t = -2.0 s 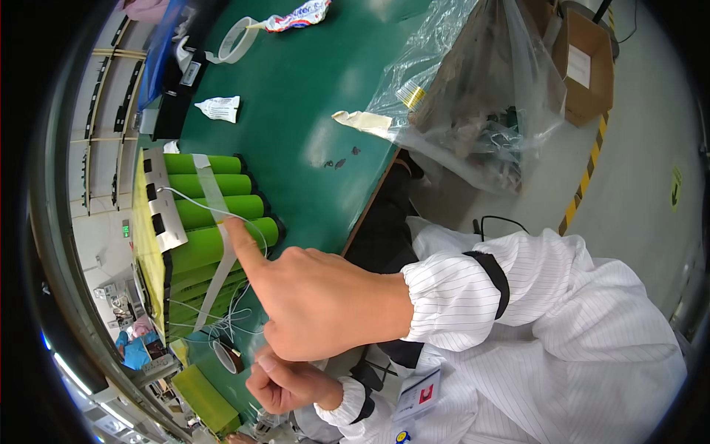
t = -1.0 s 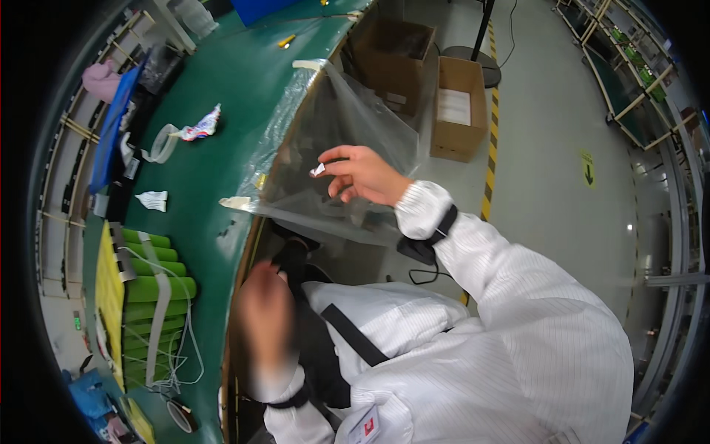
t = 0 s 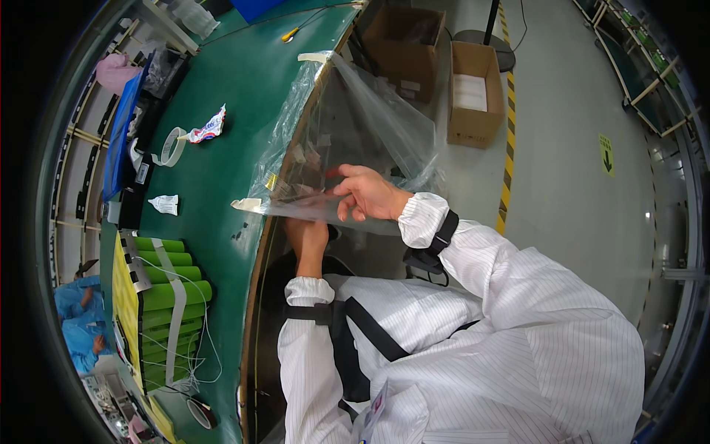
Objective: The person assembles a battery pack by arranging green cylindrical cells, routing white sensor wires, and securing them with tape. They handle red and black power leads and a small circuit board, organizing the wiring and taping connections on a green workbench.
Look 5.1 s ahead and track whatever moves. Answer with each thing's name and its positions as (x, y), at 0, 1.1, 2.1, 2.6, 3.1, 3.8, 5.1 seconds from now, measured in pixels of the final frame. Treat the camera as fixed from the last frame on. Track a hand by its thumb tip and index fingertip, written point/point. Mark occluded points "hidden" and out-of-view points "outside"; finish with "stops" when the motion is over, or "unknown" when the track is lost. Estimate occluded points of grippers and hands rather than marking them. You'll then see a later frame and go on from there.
green battery pack with yellow top: (159, 305) (152, 308) (156, 324) (156, 326) (161, 331) (183, 315) (172, 319)
left hand: (322, 200)/(317, 192) (187, 404)/(175, 400) (180, 429)/(174, 428) (184, 428)/(177, 425) (184, 427)/(176, 424) (182, 424)/(176, 424) (184, 420)/(175, 421)
right hand: (337, 189)/(328, 176) (189, 284)/(111, 261) (162, 354)/(123, 368) (168, 354)/(139, 374) (151, 365)/(145, 390) (172, 355)/(168, 368) (174, 365)/(155, 389)

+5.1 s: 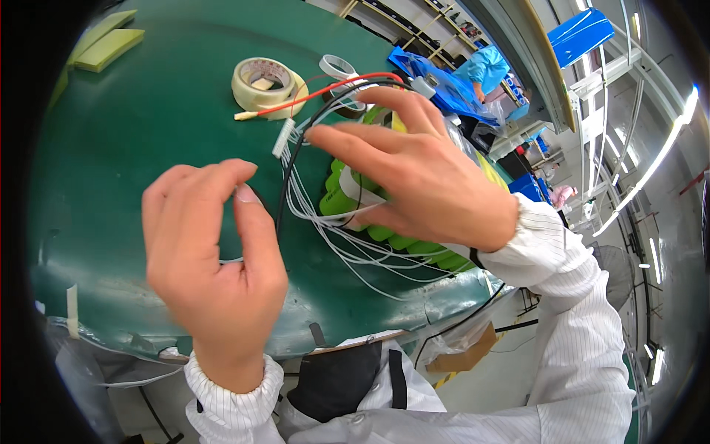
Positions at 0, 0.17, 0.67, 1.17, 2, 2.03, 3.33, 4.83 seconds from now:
green battery pack with yellow top: (383, 194) (409, 186) stops
left hand: (234, 196)/(243, 170) (269, 213)/(273, 174) (333, 259)/(332, 198) (325, 252)/(326, 193) (323, 250)/(319, 186) (324, 251)/(322, 187) (261, 192)/(258, 139) (302, 277)/(297, 247)
right hand: (370, 209)/(318, 136) (413, 247)/(392, 136) (518, 221)/(515, 164) (525, 223)/(520, 165) (515, 219)/(509, 172) (515, 219)/(509, 173) (520, 206)/(515, 196) (467, 254)/(461, 261)

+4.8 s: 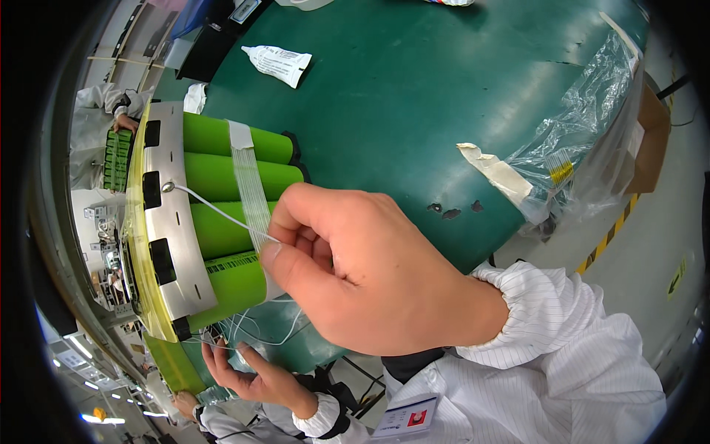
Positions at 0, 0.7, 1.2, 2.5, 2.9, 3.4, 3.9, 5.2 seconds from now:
long white tape backing strip: (272, 289) (285, 284) (288, 273) (246, 270) (246, 270) (246, 281) (295, 267) (286, 280)
left hand: (237, 349)/(216, 345) (241, 350)/(224, 343) (243, 346)/(228, 340) (268, 331)/(254, 326) (262, 350)/(245, 348) (273, 342)/(262, 338) (271, 361)/(262, 355) (275, 362)/(262, 359)
right hand: (285, 252)/(299, 259) (283, 254)/(297, 263) (269, 242)/(292, 248) (323, 160)/(346, 175) (325, 172)/(332, 155) (288, 247)/(304, 238) (305, 237)/(331, 258) (328, 267)/(358, 275)

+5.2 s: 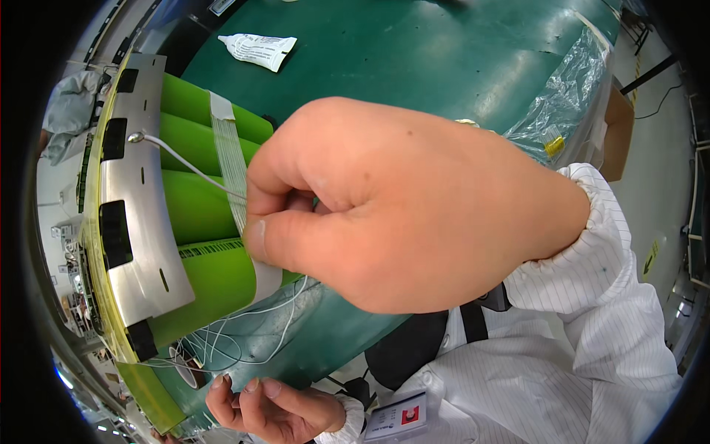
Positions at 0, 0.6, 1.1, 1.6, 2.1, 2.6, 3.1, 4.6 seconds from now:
long white tape backing strip: (266, 282) (263, 285) (254, 293) (256, 289) (258, 284) (261, 283) (264, 282) (239, 442)
left hand: (261, 381)/(246, 378) (257, 380)/(244, 378) (257, 380)/(243, 378) (251, 379)/(241, 375) (252, 379)/(241, 373) (248, 377)/(237, 371) (258, 376)/(246, 372) (237, 395)/(217, 394)
right hand: (323, 254)/(357, 261) (324, 264)/(364, 260) (326, 277)/(372, 266) (312, 262)/(363, 256) (322, 270)/(368, 261) (297, 263)/(315, 251) (364, 307)/(352, 290) outside

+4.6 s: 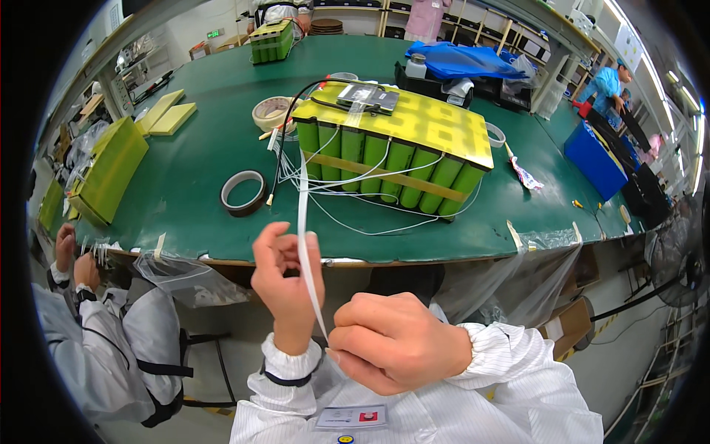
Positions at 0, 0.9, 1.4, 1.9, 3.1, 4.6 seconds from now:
long white tape backing strip: (304, 250) (147, 158) (399, 316) (525, 276) hidden hidden
black power lead: (285, 122) (285, 122) (285, 122) (285, 122) (285, 122) (314, 96)
left hand: (314, 236)/(290, 222) (165, 140)/(174, 136) (388, 333)/(385, 298) (378, 307)/(380, 290) (248, 183)/(249, 168) (265, 106)/(261, 101)
right hand: (338, 351)/(338, 341) (354, 338)/(343, 329) (420, 348)/(426, 341) (524, 297)/(528, 296) (449, 257)/(444, 249) (479, 176)/(492, 179)

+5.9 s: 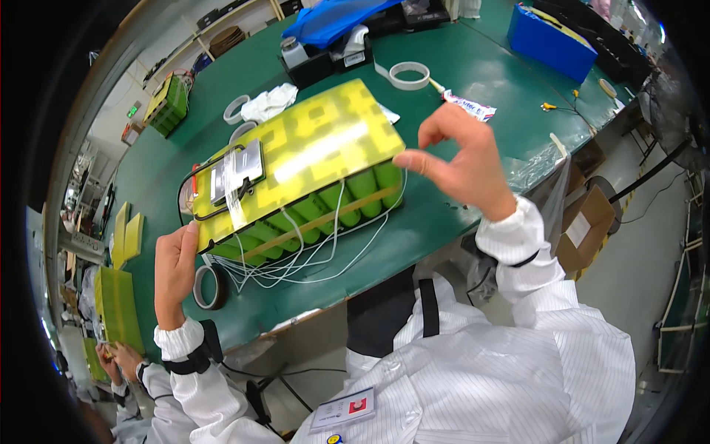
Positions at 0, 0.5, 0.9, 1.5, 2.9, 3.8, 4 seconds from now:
green battery pack with yellow top: (300, 175) (274, 216) stops
white sensor wire bundle with connector: (255, 273) (255, 273) (255, 273) (224, 248) (240, 282) (257, 293) (264, 296)
black power lead: (182, 189) (182, 189) (182, 189) (182, 189) (213, 209) (142, 142) (145, 124)
red power lead: (199, 203) (199, 203) (199, 203) hidden (209, 210) (132, 150) (133, 135)
left hand: (191, 222)/(189, 247) (231, 298)/(228, 293) (232, 298)/(226, 272) (202, 241)/(198, 232) (217, 275)/(199, 267) (212, 287)/(216, 276) (222, 283)/(225, 273)
right hand: (396, 162)/(427, 144) (422, 154)/(439, 146) (298, 331)/(281, 322) (226, 283)/(223, 261) (230, 213)/(223, 192) (128, 178)/(134, 159) (129, 159)/(137, 144)

